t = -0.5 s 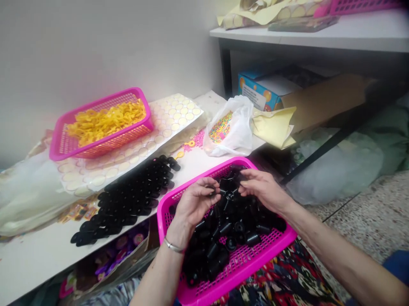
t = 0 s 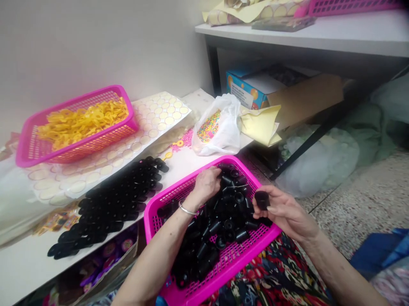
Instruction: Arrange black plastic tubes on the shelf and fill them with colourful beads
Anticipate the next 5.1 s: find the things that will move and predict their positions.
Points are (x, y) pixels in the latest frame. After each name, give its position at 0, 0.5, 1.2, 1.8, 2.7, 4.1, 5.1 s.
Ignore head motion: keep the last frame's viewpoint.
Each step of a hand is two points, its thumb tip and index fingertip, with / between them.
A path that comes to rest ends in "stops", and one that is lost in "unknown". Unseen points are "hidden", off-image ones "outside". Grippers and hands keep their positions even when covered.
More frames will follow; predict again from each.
black plastic tube: (262, 200) (282, 209) (282, 207) (273, 206) (262, 211) (221, 233) (102, 258)
black plastic tube: hidden hidden hidden (219, 182) (195, 203) (212, 233) hidden
right hand: (268, 209)/(258, 192) (288, 217)/(276, 200) (284, 214)/(278, 197) (273, 214)/(270, 197) (263, 220)/(259, 201) (229, 233)/(222, 221) (223, 226)/(218, 201)

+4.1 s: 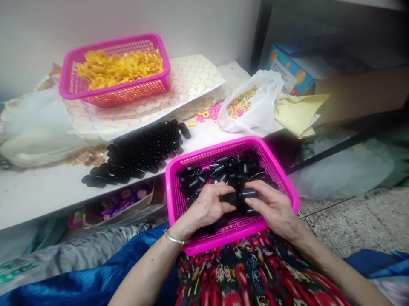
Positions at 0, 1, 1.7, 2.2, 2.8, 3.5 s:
black plastic tube: (248, 195) (144, 183) (73, 192) (84, 182) stops
black plastic tube: hidden hidden hidden (105, 194) (190, 186) (213, 194)
left hand: (236, 209)/(239, 201) (166, 186)/(156, 176) (91, 191)/(83, 189) (98, 189)/(104, 184) (188, 179)/(191, 178) (225, 198)/(216, 180)
right hand: (248, 200)/(243, 189) (244, 192)/(241, 171) (246, 195)/(246, 185) (231, 188)/(229, 190) (221, 193)/(216, 188) (230, 187)/(229, 176)

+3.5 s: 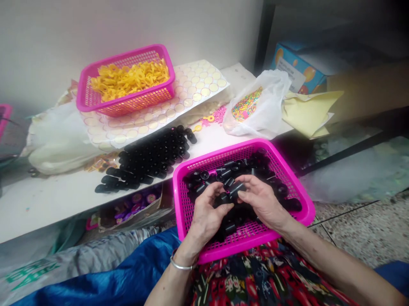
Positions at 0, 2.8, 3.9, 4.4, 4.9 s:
cluster of upright black tubes: (148, 156) (148, 156) (156, 156) (159, 154) (153, 154)
right hand: (239, 193)/(238, 182) (253, 202)/(252, 193) (133, 192)/(119, 189) (130, 180)/(120, 180) (124, 179)/(126, 163)

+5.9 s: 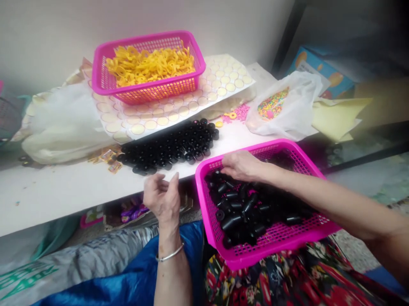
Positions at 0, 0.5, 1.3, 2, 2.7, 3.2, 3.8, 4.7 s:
black plastic tube: hidden hidden (261, 183) (284, 191) (270, 214) (176, 170) hidden hidden
black plastic tube: hidden hidden (241, 187) (266, 192) hidden hidden hidden hidden
left hand: (176, 175)/(164, 175) (222, 207)/(226, 204) (246, 194)/(241, 182) (272, 196)/(265, 184) (286, 230)/(284, 203) (186, 171)/(173, 167) (193, 176)/(187, 172) (285, 210)/(280, 196)
right hand: (221, 171)/(226, 170) (236, 189)/(236, 190) (260, 193)/(253, 183) (284, 201)/(272, 188) (272, 229)/(268, 205) (281, 188)/(280, 187) (246, 197)/(236, 189) (298, 190)/(289, 179)

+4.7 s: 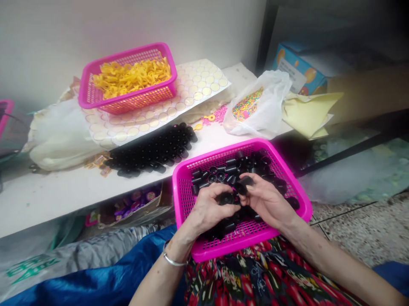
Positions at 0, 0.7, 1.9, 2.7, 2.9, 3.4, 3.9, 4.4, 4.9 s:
black plastic tube: (243, 185) (267, 179) (273, 181) (258, 181) (225, 186) (132, 176) hidden hidden hidden
black plastic tube: (226, 199) hidden (247, 176) hidden hidden hidden hidden hidden hidden
black plastic tube: hidden hidden hidden hidden hidden hidden hidden (233, 186) (231, 195)
black plastic tube: hidden hidden hidden hidden hidden hidden (226, 179) (245, 182) (249, 187)
left hand: (238, 208)/(237, 194) (217, 184)/(220, 179) (252, 182)/(251, 174) (257, 186)/(260, 175) (233, 187)/(229, 172) (139, 176)/(133, 175) unknown
right hand: (247, 189)/(243, 179) (268, 183)/(268, 175) (269, 189)/(271, 176) (255, 191)/(255, 174) (246, 206)/(244, 175) (247, 186)/(242, 184) (230, 186)/(224, 177) (251, 187)/(243, 173) (252, 195)/(248, 177)

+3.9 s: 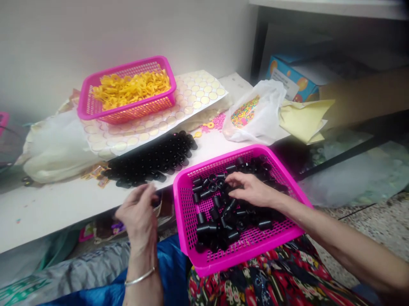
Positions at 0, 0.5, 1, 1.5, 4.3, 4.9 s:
black plastic tube: hidden (236, 194) (234, 204) (234, 205) hidden hidden
black plastic tube: (228, 187) (248, 190) (252, 195) (249, 202) hidden hidden
black plastic tube: hidden hidden hidden hidden (302, 187) (292, 198)
right hand: (232, 194)/(226, 185) (254, 195)/(245, 180) (256, 204)/(251, 185) (252, 209)/(247, 195) (303, 185)/(295, 174) (287, 206)/(285, 183)

